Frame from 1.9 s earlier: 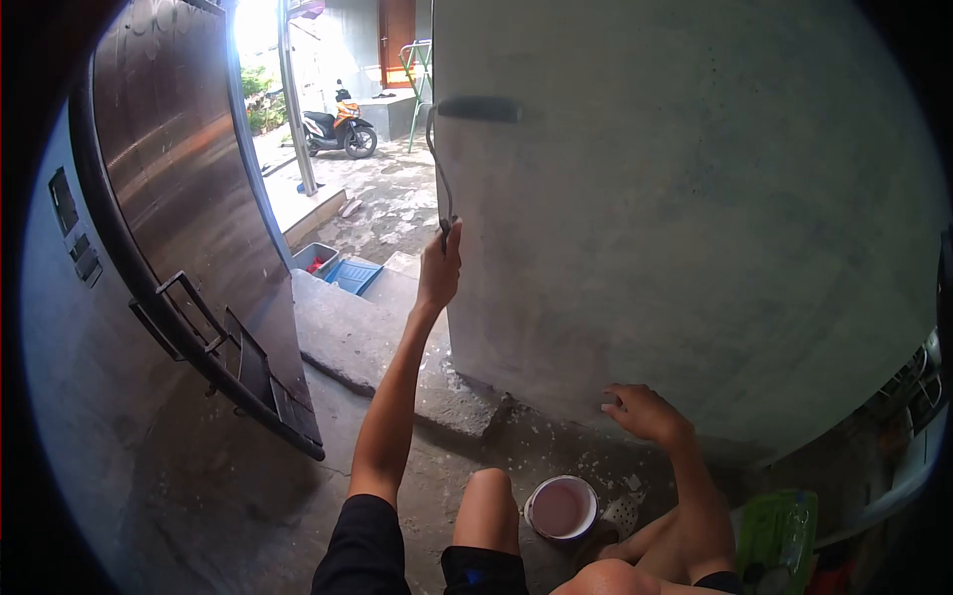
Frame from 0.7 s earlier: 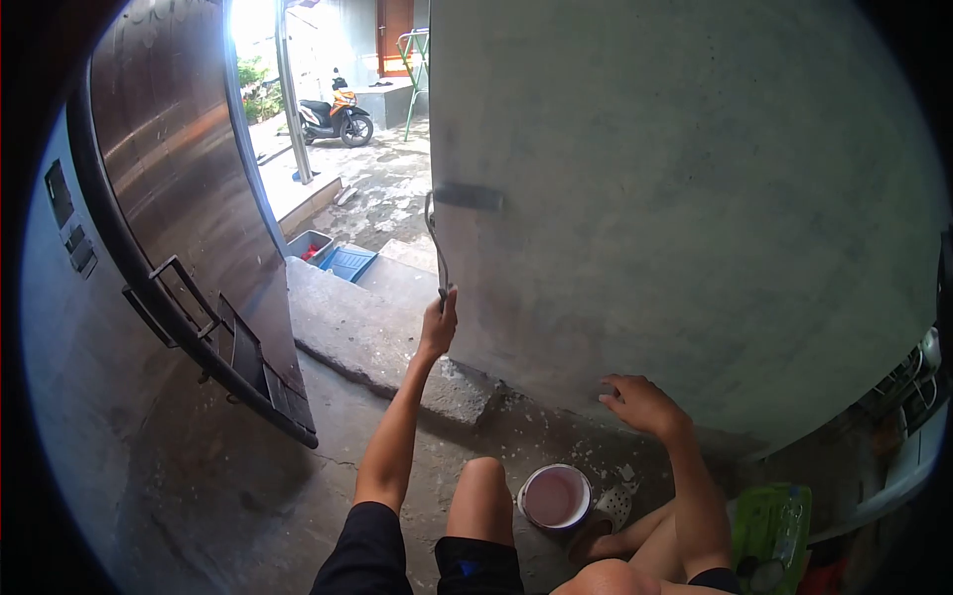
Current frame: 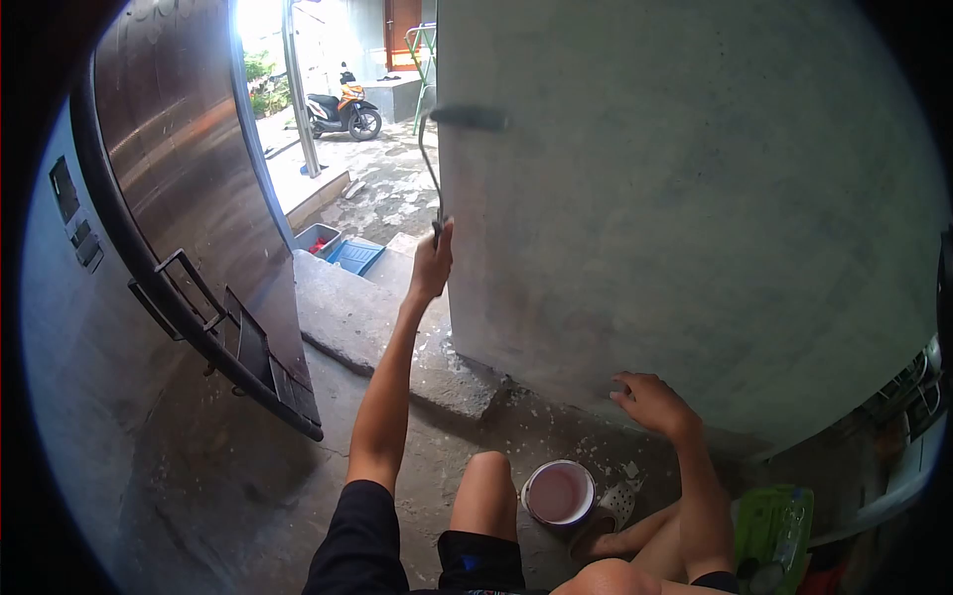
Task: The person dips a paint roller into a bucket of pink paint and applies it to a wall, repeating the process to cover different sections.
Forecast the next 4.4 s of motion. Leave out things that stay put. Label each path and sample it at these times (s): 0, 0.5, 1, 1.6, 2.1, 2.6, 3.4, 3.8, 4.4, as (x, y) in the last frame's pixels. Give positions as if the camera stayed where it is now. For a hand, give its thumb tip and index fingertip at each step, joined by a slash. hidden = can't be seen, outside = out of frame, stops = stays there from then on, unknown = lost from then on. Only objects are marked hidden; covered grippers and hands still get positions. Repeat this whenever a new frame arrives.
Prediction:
small paint roller: (429, 164) (437, 293) (428, 256) (495, 248) (497, 313) (488, 288) (479, 264) (485, 335) (482, 321)
left hand: (449, 223)/(448, 257) (446, 341)/(442, 365) (440, 316)/(432, 325) (475, 312)/(475, 322) (473, 364)/(472, 376) (464, 335)/(461, 347) (454, 315)/(451, 336) (464, 377)/(457, 397) (454, 364)/(445, 385)

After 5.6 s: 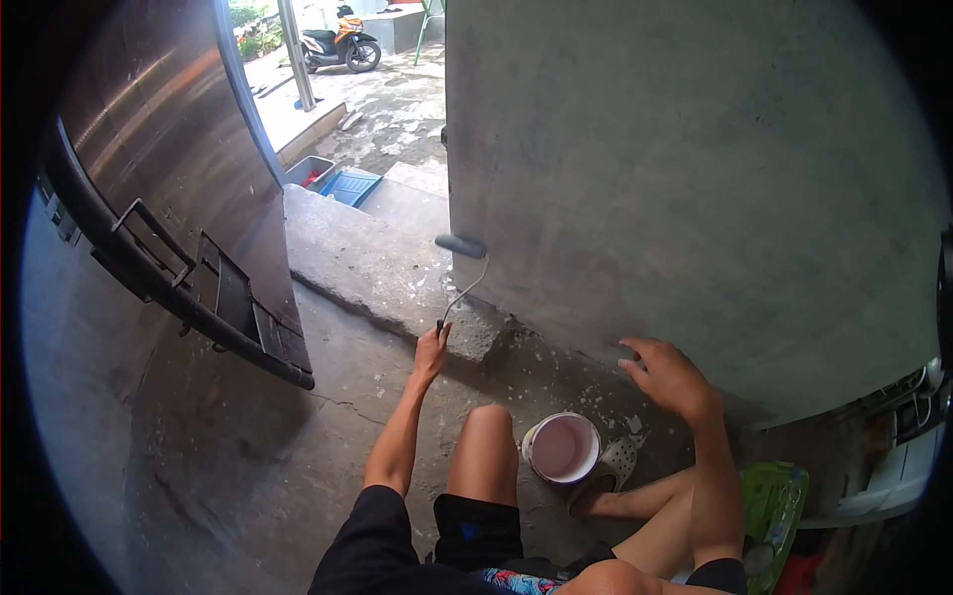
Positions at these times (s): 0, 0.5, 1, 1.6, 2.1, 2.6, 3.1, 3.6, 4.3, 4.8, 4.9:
small paint roller: (479, 278) (484, 319) (484, 280) (511, 329) (520, 314) (515, 329) (525, 286) (547, 226) (529, 343) (541, 342) (543, 337)
left hand: (449, 322)/(443, 331) (452, 347)/(442, 365) (445, 324)/(439, 331) (479, 363)/(467, 372) (481, 357)/(471, 363) (482, 365)/(474, 372) (485, 334)/(478, 343) (505, 281)/(498, 292) (493, 374)/(482, 381) (508, 374)/(497, 381) (510, 374)/(498, 381)

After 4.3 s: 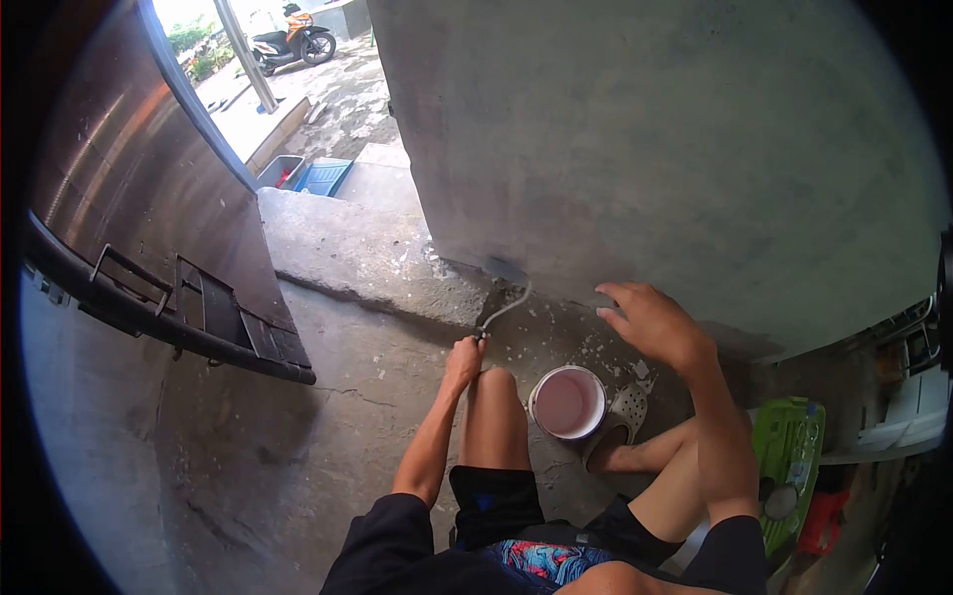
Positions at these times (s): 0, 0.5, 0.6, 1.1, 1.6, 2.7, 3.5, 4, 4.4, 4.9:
small paint roller: (518, 300) (529, 298) (530, 292) (531, 288) (528, 297) (526, 319) (541, 304) (544, 287) (528, 299) (518, 296)
left hand: (485, 337)/(476, 346) (501, 335)/(491, 344) (501, 335)/(491, 343) (504, 331)/(496, 339) (506, 328)/(496, 338) (505, 364)/(492, 366) stops

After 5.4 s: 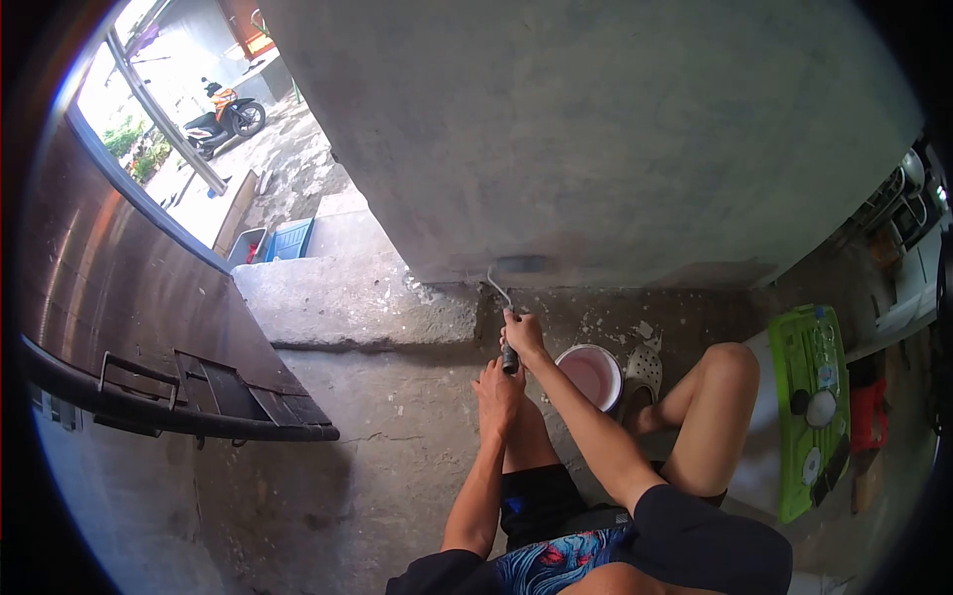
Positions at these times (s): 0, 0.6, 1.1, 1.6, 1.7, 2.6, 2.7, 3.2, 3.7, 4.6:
small paint roller: (500, 290) (475, 257) (467, 273) (460, 284) (454, 283) (568, 195) (665, 159) (806, 147) (850, 110) hidden
left hand: (517, 367)/(505, 368) (508, 376)/(501, 365) (507, 380)/(495, 372) (504, 374)/(494, 372) (508, 375)/(497, 374) (546, 361)/(533, 362) (553, 357)/(538, 361) (564, 359)/(554, 365) (569, 347)/(558, 354) unknown
right hand: (503, 305)/(501, 330) (481, 296)/(480, 318) (471, 312)/(472, 321) (466, 309)/(462, 329) (457, 311)/(456, 333) (587, 260)/(580, 283) (674, 230)/(659, 249) (815, 210)/(792, 209) (870, 173)/(851, 173) unknown

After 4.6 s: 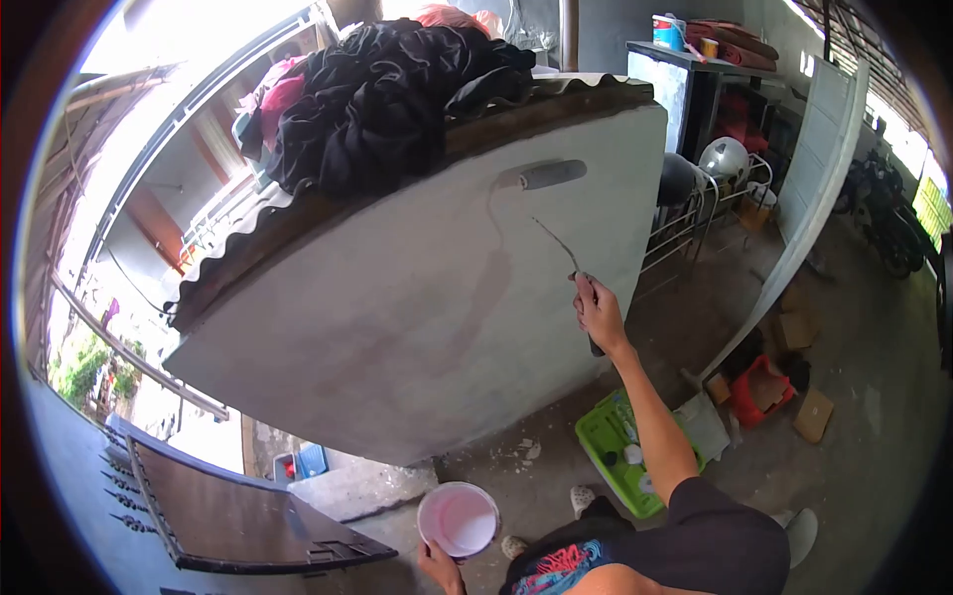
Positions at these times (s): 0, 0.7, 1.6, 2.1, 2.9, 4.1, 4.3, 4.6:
small paint roller: (554, 235) (557, 270) (560, 288) (561, 301) (566, 320) (568, 342) (569, 332) (574, 321)
small white bucket of pink paint: (457, 521) (485, 497) (480, 495) (484, 494) (488, 492) (498, 491) (493, 493) (500, 484)
left hand: (432, 537)/(432, 532) (456, 521)/(453, 513) (449, 518)/(451, 512) (453, 519)/(453, 513) (456, 514)/(452, 508) (467, 513)/(462, 506) (462, 515)/(456, 508) (468, 505)/(466, 498)
right hand: (579, 278)/(567, 286) (582, 302)/(574, 305) (583, 319)/(577, 319) (580, 329)/(576, 328) (587, 344)/(582, 344) (585, 359)/(584, 365) (588, 351)/(586, 356) (594, 344)/(594, 344)

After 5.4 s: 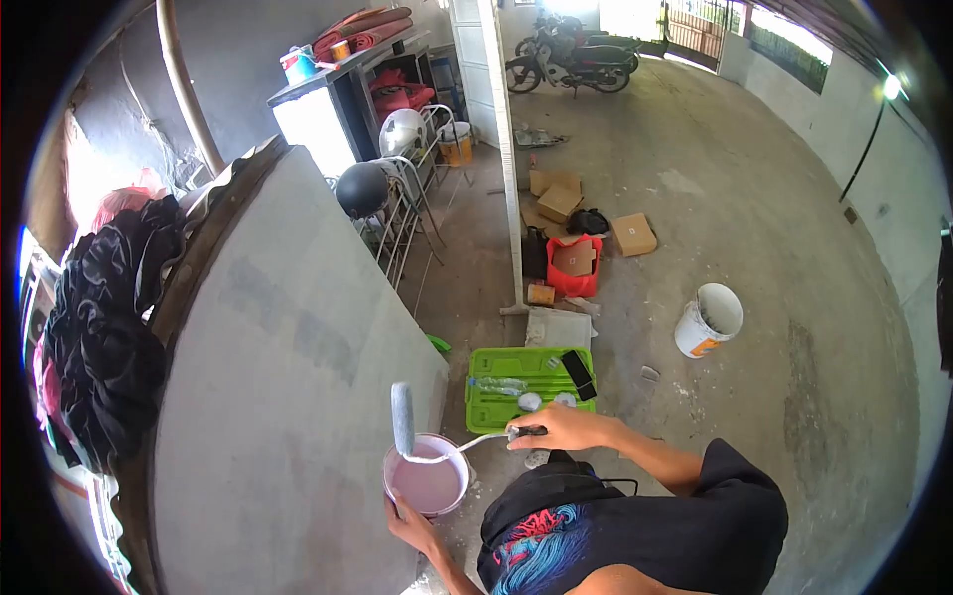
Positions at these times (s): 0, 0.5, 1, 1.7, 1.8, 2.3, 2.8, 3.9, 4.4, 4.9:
small paint roller: (454, 446) (427, 492) (403, 513) (417, 521) (417, 521) (408, 520) (407, 506) (351, 370) (274, 313) (260, 312)
small white bucket of pink paint: (426, 476) (398, 508) (379, 533) (394, 541) (394, 541) (391, 540) (394, 526) (379, 453) (404, 478) (407, 500)
left hand: (395, 494)/(393, 490) (371, 527)/(364, 519) (357, 550)/(345, 543) (373, 550)/(360, 540) (373, 549)/(360, 540) (364, 551)/(357, 544) (364, 540)/(360, 536) (361, 486)/(362, 491) (397, 514)/(395, 517) (403, 536)/(401, 536)
right hand: (515, 446)/(513, 428) (494, 490)/(486, 469) (466, 505)/(437, 497) (453, 512)/(435, 508) (450, 513)/(433, 509) (460, 514)/(437, 508) (462, 507)/(448, 493) (418, 385)/(409, 376) (333, 365)/(313, 348) (314, 366)/(295, 349)

